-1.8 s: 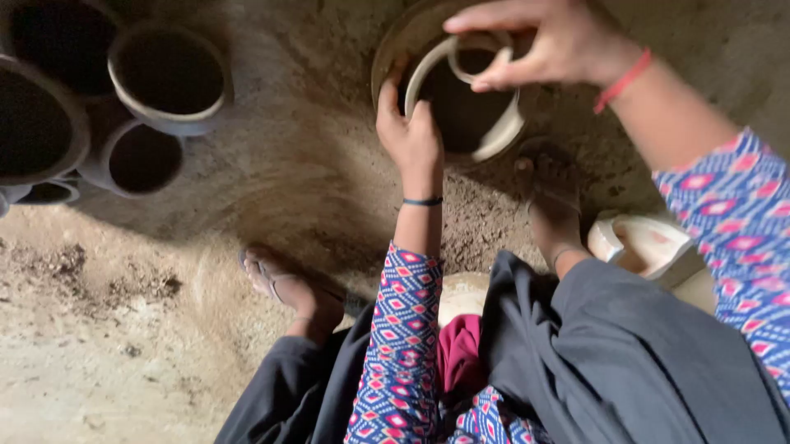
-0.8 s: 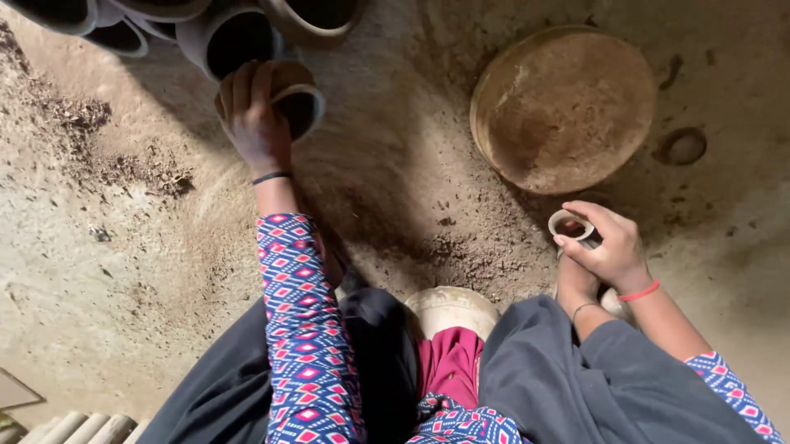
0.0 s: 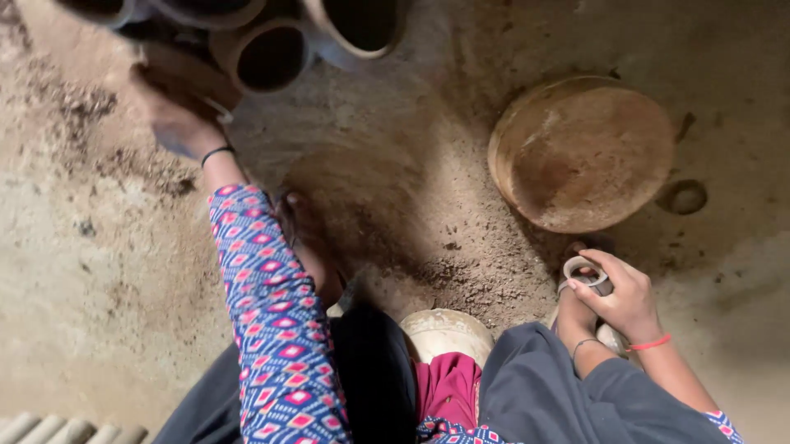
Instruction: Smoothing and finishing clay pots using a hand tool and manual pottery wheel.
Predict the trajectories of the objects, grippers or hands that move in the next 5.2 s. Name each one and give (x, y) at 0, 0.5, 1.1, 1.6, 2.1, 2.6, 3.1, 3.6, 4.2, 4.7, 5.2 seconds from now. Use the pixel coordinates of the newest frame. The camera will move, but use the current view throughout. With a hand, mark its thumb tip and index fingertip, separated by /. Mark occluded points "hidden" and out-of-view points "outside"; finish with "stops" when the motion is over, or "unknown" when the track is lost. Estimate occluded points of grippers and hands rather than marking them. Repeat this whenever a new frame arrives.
brown clay pot: (188, 80) (245, 86) stops
metal ring scraping tool: (586, 274) (636, 282) (658, 403) outside outside outside outside outside outside outside outside
pinkish clay pot: hidden hidden (621, 440) outside outside outside outside outside outside outside outside
left hand: (156, 93)/(133, 69) (348, 46)/(346, 14) (553, 393)/(589, 391) outside outside outside outside outside outside outside outside
right hand: (573, 283)/(587, 252) (611, 288)/(629, 253) outside outside outside/(610, 440) outside/(623, 430) outside outside outside outside outside

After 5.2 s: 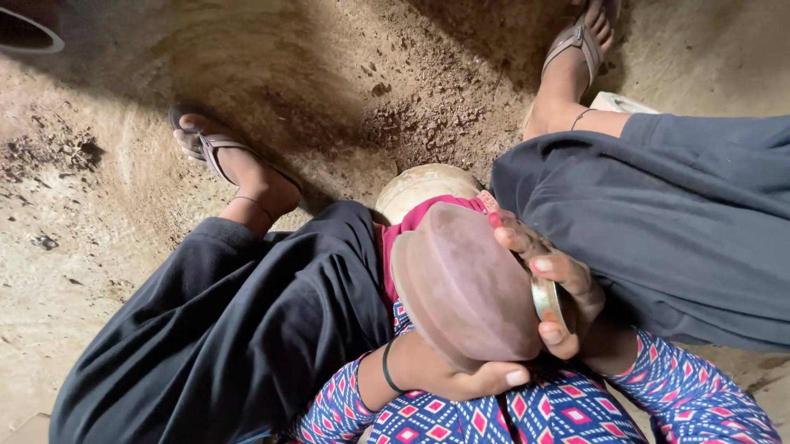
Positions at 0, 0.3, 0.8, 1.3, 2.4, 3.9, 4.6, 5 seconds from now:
metal ring scraping tool: (549, 307) (490, 229) (521, 254) (536, 298) (521, 289) (551, 216) (471, 301) (470, 302)
pinkish clay pot: (467, 286) (479, 288) (450, 273) (461, 297) (458, 258) (454, 247) (460, 258) (456, 267)
left hand: (521, 390)/(545, 315) (508, 346)/(536, 306) (382, 273)/(433, 242) (518, 412)/(533, 302) (435, 305)/(473, 245) (380, 266)/(444, 232) (396, 286)/(469, 275) (417, 285)/(453, 303)
right hand: (541, 327)/(537, 268) (503, 232)/(459, 200) (522, 255)/(498, 195) (532, 318)/(517, 275) (504, 298)/(501, 244) (573, 241)/(536, 176) (444, 306)/(472, 246) (453, 316)/(455, 258)

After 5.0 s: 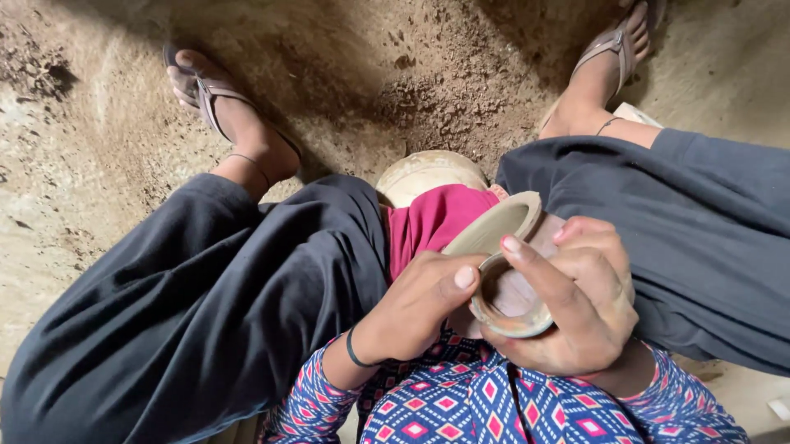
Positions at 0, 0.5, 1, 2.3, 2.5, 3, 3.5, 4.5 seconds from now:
metal ring scraping tool: (515, 295) (521, 286) (520, 282) (566, 324) (648, 332) (658, 279) (506, 303) (512, 301)
pinkish clay pot: (505, 255) (502, 248) (495, 242) (508, 256) (499, 249) (530, 238) (507, 243) (503, 253)
left hand: (470, 267)/(484, 293) (486, 328)/(499, 284) (496, 328)/(486, 274) (491, 325)/(511, 237) (462, 301)/(487, 211) (517, 324)/(499, 297) (501, 358)/(507, 292) (501, 353)/(510, 285)
right hand: (484, 307)/(515, 245) (480, 302)/(509, 234) (497, 298)/(505, 231) (518, 329)/(562, 269) (571, 323)/(619, 255) (618, 322)/(712, 230) (472, 326)/(497, 255) (477, 315)/(494, 254)

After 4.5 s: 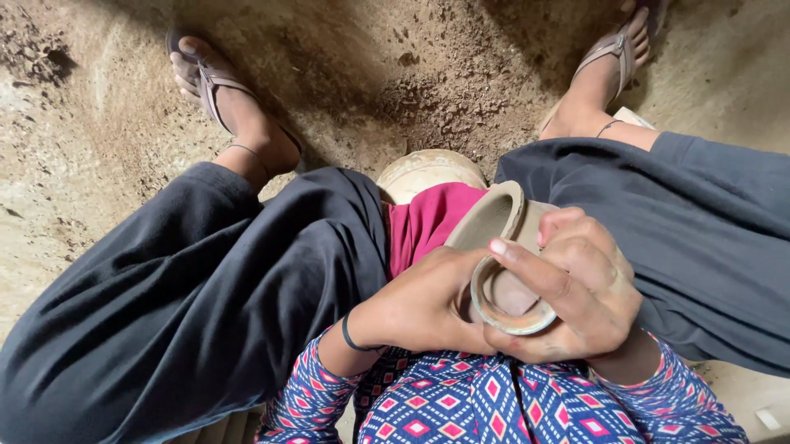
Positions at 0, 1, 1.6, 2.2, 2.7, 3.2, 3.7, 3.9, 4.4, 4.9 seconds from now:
metal ring scraping tool: (516, 292) (602, 313) (578, 318) (564, 316) (565, 331) (555, 320) (524, 298) (543, 308) (525, 186) (501, 280)
pinkish clay pot: (506, 247) (480, 238) (499, 243) (499, 250) (506, 247) (492, 235) (483, 223) (485, 228) (503, 270) (467, 230)
left hand: (501, 347)/(511, 280) (490, 320)/(491, 265) (494, 323)/(510, 255) (486, 325)/(510, 251) (439, 240)/(489, 206) (431, 205)/(478, 190) (451, 210)/(471, 186) (435, 206)/(473, 191) (535, 336)/(516, 314) (415, 189)/(468, 182)
right hand: (479, 307)/(500, 244) (566, 336)/(596, 261) (532, 320)/(572, 248) (521, 324)/(555, 262) (523, 330)/(575, 306) (515, 328)/(554, 288) (485, 296)/(531, 255) (506, 308)/(555, 269) (531, 191)/(498, 183) (476, 281)/(506, 239)

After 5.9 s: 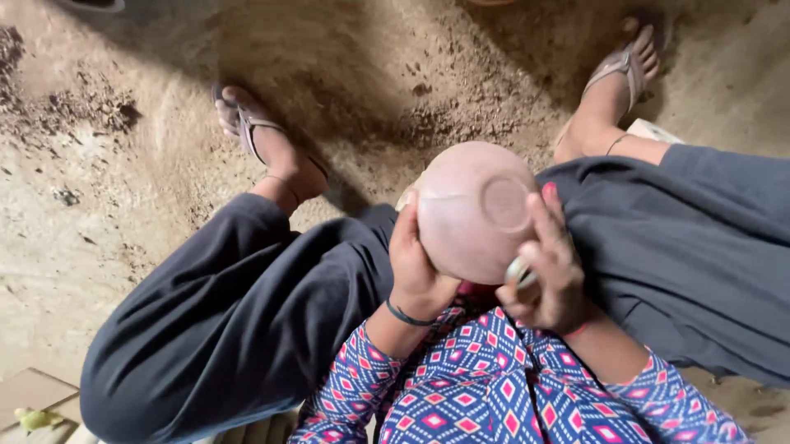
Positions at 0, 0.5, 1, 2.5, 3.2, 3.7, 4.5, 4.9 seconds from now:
metal ring scraping tool: (523, 276) (521, 294) (519, 312) (553, 282) (543, 257) (612, 211) (564, 175) (625, 268)
pinkish clay pot: (475, 212) (524, 281) (483, 216) (495, 229) (473, 222) (467, 222) (527, 265) (521, 244)
left hand: (410, 199)/(457, 183) (522, 354)/(495, 329) (416, 209)/(447, 190) (423, 217)/(458, 197) (415, 242)/(449, 205) (412, 237)/(447, 206) (514, 321)/(493, 312) (528, 300)/(513, 299)
right hand: (501, 281)/(523, 251) (559, 162)/(528, 125) (480, 333)/(481, 303) (525, 286)/(525, 245) (561, 270)/(538, 222) (673, 221)/(608, 187) (594, 180)/(563, 166) (629, 302)/(630, 216)

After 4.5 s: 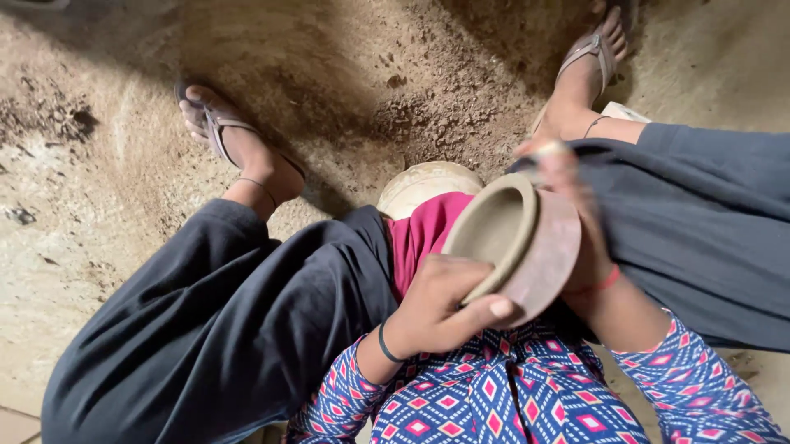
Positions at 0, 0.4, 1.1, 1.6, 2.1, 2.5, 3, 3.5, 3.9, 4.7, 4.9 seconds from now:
metal ring scraping tool: (547, 154) (617, 250) (603, 209) (498, 277) (531, 352) (543, 178) (642, 191) outside outside outside outside
pinkish clay pot: (513, 250) (507, 230) (506, 241) (495, 239) (503, 248) (525, 273) (556, 214) outside outside outside outside
left hand: (503, 310)/(481, 300) (516, 287)/(501, 286) (507, 294)/(497, 294) (444, 264)/(510, 269) (458, 286)/(490, 294) (504, 344)/(468, 326) (525, 287)/(547, 275) outside outside outside outside
right hand: (577, 158)/(546, 145) (623, 286)/(620, 194) (601, 249)/(593, 173) (466, 294)/(496, 232) (518, 329)/(518, 288) (557, 180)/(523, 194) (624, 171)/(643, 89) outside outside outside outside

